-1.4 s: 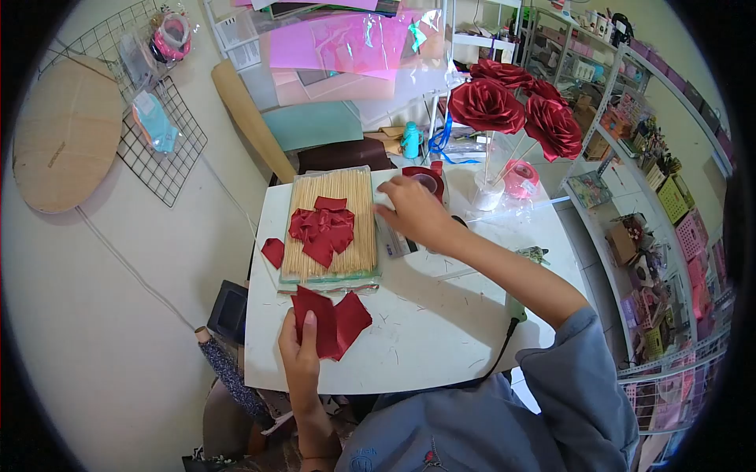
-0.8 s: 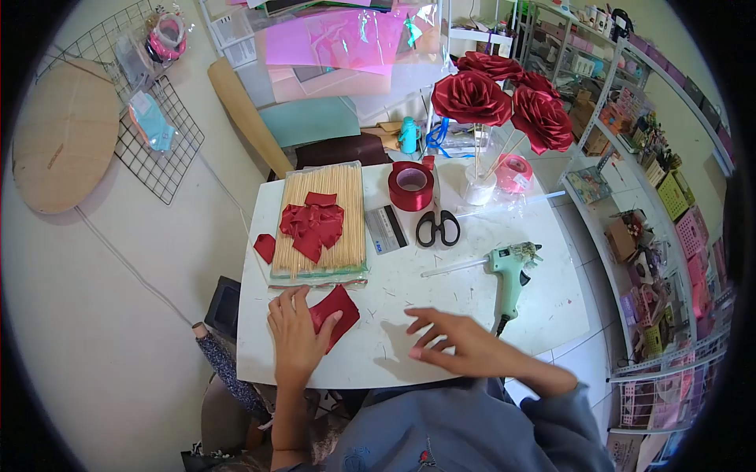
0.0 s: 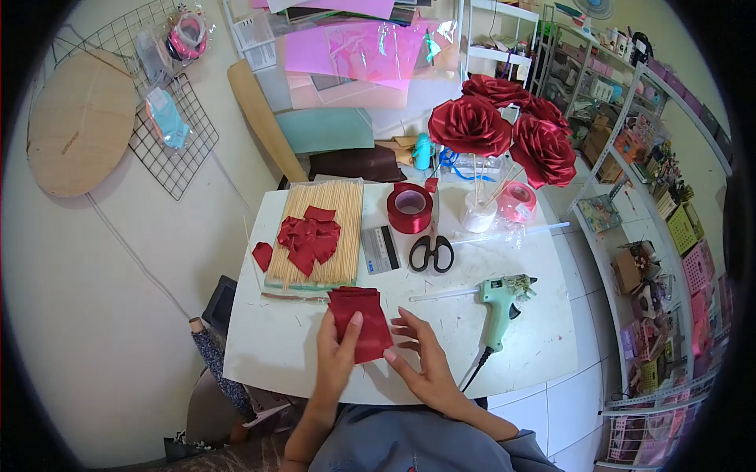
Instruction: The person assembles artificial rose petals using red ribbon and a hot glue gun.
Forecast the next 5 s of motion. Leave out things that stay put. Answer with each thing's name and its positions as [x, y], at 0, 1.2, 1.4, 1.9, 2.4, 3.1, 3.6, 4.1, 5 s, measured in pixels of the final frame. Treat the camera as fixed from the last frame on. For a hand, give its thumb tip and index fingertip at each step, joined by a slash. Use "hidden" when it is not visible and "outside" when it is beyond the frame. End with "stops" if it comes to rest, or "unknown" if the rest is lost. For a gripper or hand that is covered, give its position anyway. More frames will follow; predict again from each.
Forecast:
mint green hot glue gun: [501, 301] [501, 301] [501, 301] [501, 301] [501, 301] [515, 298] [526, 304] [500, 312] [486, 326]
stack of red ribbon pieces: [360, 323] [424, 350] [407, 339] [415, 353] [384, 311] [377, 309] [381, 320] [369, 302] [369, 302]
red satin ribbon petal: hidden hidden hidden hidden hidden hidden hidden [405, 295] [423, 305]
left hand: [356, 314]/[357, 304] [440, 342]/[441, 332] [409, 346]/[423, 328] [417, 359]/[417, 332] [375, 315]/[367, 302] [386, 323]/[362, 304] [377, 315]/[368, 315] [397, 292]/[393, 277] [420, 312]/[422, 285]
right hand: [387, 356]/[401, 311] [417, 396]/[433, 309] [430, 371]/[451, 297] [424, 353]/[425, 317] [477, 326]/[523, 300] [506, 329]/[520, 308] [515, 329]/[505, 311] [473, 347]/[469, 325] [463, 344]/[461, 333]

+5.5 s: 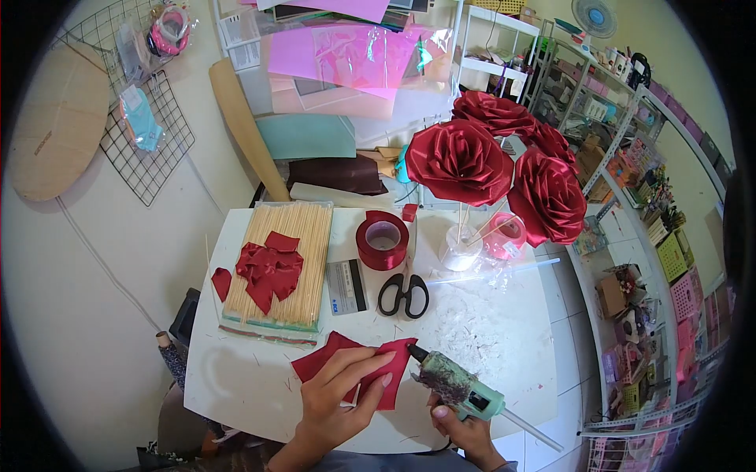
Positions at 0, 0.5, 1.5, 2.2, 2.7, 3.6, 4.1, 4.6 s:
mint green hot glue gun: [458, 387] [464, 388] [436, 399] [445, 363] [463, 353] stops
red satin ribbon petal: [387, 371] [368, 354] [357, 344] [363, 339] [446, 369] [443, 373] [446, 381] [448, 385]
left hand: [383, 378]/[388, 354] [369, 368]/[362, 339] [358, 361]/[343, 330] [366, 361]/[343, 317] [442, 389]/[428, 330] [441, 393]/[432, 338] [443, 397]/[441, 345] [446, 399]/[444, 348]
right hand: [428, 409]/[431, 396] [433, 412]/[432, 393] [409, 420]/[417, 404] [445, 390]/[468, 359] [487, 366]/[490, 327] [469, 363]/[464, 348] [471, 369]/[462, 362] [471, 372]/[458, 367]

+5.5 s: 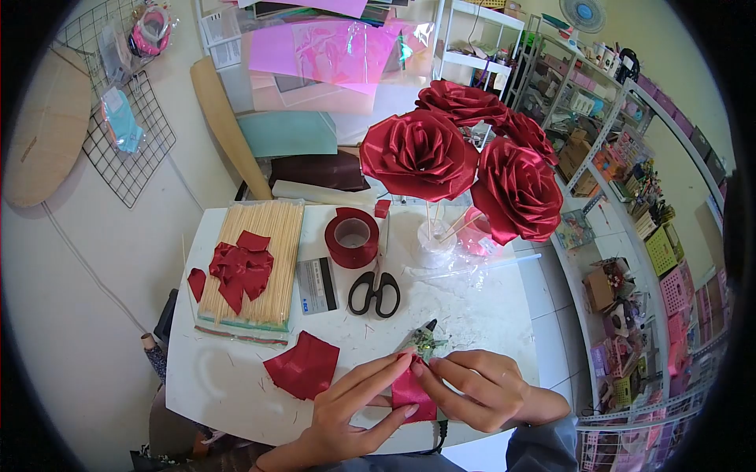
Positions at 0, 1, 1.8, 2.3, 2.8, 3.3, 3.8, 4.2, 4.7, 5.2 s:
red satin ribbon petal: [412, 391] [417, 389] [412, 384] [402, 384] [391, 372] [393, 370] [394, 372] [363, 360] [365, 360] [389, 383]
right hand: [441, 388]/[428, 372] [426, 375]/[443, 331] [436, 372]/[453, 318] [429, 416]/[420, 411] [416, 401]/[413, 393] [412, 397]/[414, 388] [412, 399]/[427, 363] [491, 366]/[489, 351] [494, 437]/[488, 438] [401, 399]/[399, 411]

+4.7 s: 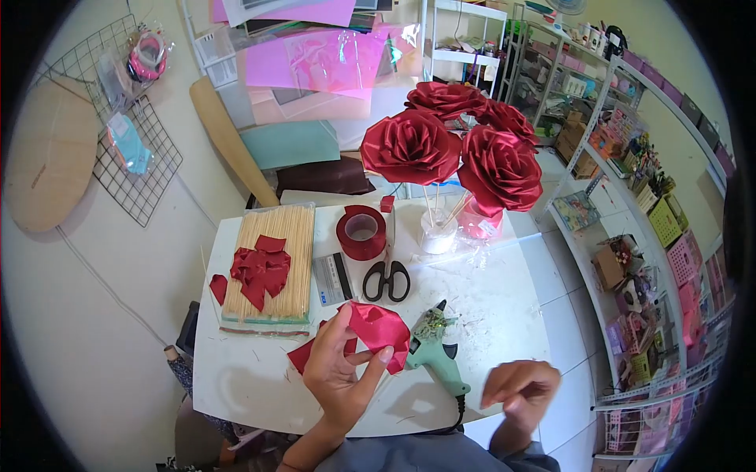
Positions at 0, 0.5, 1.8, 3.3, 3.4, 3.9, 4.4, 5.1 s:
red satin ribbon petal: [380, 334] [403, 353] [398, 350] [428, 376] [428, 378] [423, 379] stops
left hand: [384, 351]/[346, 305] [405, 369]/[373, 318] [388, 366]/[360, 319] [415, 387]/[416, 344] stops
right hand: [503, 396]/[500, 399] [415, 367]/[414, 380] [445, 353]/[415, 376] [451, 350]/[434, 346] [438, 354]/[427, 354] [425, 353]/[420, 360] [435, 352]/[426, 354] [428, 353]/[423, 356]

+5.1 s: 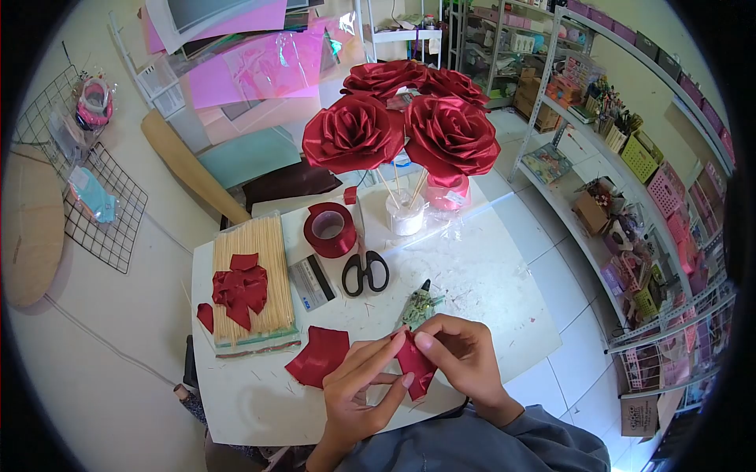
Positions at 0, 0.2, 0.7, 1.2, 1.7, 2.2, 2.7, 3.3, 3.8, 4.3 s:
mint green hot glue gun: [418, 310] [418, 310] [418, 310] [418, 310] [418, 310] [418, 310] [418, 310] [472, 325] [425, 352] [422, 353]
red satin ribbon petal: [416, 365] [415, 363] [414, 361] [391, 344] [406, 365] [412, 359] [365, 341] [357, 330] [361, 332] [364, 333]
left hand: [408, 375]/[401, 330] [410, 375]/[402, 331] [406, 373]/[401, 331] [396, 367]/[343, 313] [405, 372]/[364, 315] [411, 372]/[390, 322] [363, 349]/[343, 321] [351, 339]/[333, 317] [356, 339]/[339, 321] [359, 342]/[344, 322]
right hand: [416, 339]/[411, 342] [415, 341]/[411, 344] [420, 332]/[407, 339] [403, 357]/[418, 296] [416, 374]/[413, 302] [421, 349]/[434, 292] [426, 359]/[453, 308] [462, 358]/[453, 333] [414, 386]/[415, 362] [410, 386]/[414, 363]

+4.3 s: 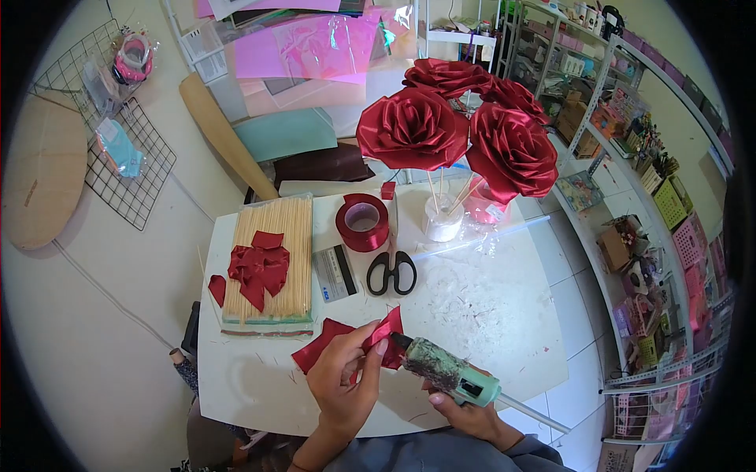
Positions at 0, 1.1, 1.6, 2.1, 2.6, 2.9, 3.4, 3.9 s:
mint green hot glue gun: [450, 373] [441, 383] [451, 347] [453, 368] stops
red satin ribbon petal: [386, 337] [373, 335] [373, 339] [384, 347] [420, 363] [419, 372] [414, 370] [423, 373]
left hand: [379, 346]/[367, 323] [365, 341]/[353, 322] [362, 343]/[344, 323] [377, 348]/[361, 321] [415, 364]/[412, 338] [408, 359]/[408, 341] [396, 357]/[402, 349] [407, 359]/[408, 349]
right hand: [420, 398]/[427, 375] [416, 405]/[430, 394] [446, 375]/[461, 347] [455, 378]/[470, 338] [440, 340]/[430, 323] [442, 347]/[430, 336] [433, 354]/[423, 339] [425, 356]/[421, 344]

